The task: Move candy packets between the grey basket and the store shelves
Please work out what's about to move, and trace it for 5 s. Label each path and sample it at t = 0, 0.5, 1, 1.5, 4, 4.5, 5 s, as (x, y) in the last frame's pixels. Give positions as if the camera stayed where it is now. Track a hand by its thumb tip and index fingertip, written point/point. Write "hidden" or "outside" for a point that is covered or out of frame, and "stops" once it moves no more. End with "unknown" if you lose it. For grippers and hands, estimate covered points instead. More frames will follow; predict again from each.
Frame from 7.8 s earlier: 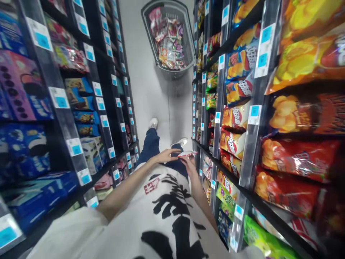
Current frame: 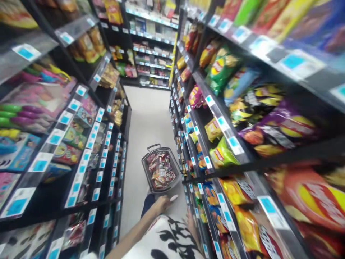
small pink candy packet: hidden outside outside outside (196, 208) hidden hidden

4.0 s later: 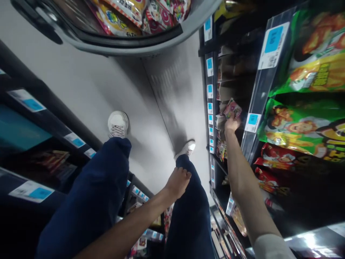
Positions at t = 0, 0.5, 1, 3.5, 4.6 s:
left hand: (183, 184)/(187, 175) (184, 177)/(187, 171) (183, 176)/(187, 169) (178, 168)/(179, 164) (65, 235)/(62, 211)

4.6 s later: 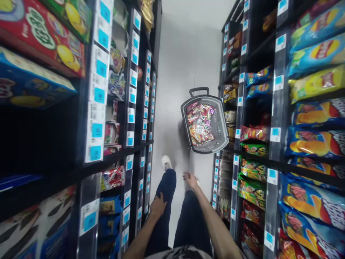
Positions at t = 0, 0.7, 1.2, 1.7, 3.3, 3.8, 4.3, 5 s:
pink and white candy packet: hidden hidden hidden (204, 138) (195, 165) (191, 153) (195, 152) (197, 150)
left hand: (165, 201)/(161, 194) (175, 191)/(175, 185) (200, 178)/(201, 175) (199, 173)/(199, 169) (198, 172)/(199, 171) (199, 165)/(197, 163) (166, 138)/(162, 130) (136, 114)/(122, 106)
right hand: (186, 177)/(184, 175) (198, 135)/(198, 129) (201, 116)/(201, 111) (202, 139)/(203, 140) (200, 160)/(199, 154) (193, 154)/(195, 154) (196, 149)/(198, 153) (198, 148)/(195, 150)

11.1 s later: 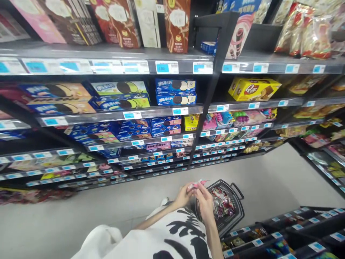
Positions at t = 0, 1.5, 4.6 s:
pink and white candy packet: (197, 186) (211, 195) hidden
left hand: (196, 190)/(197, 183) (201, 205)/(205, 208) unknown
right hand: (198, 189)/(198, 184) (222, 189)/(212, 182) (210, 202)/(208, 201)

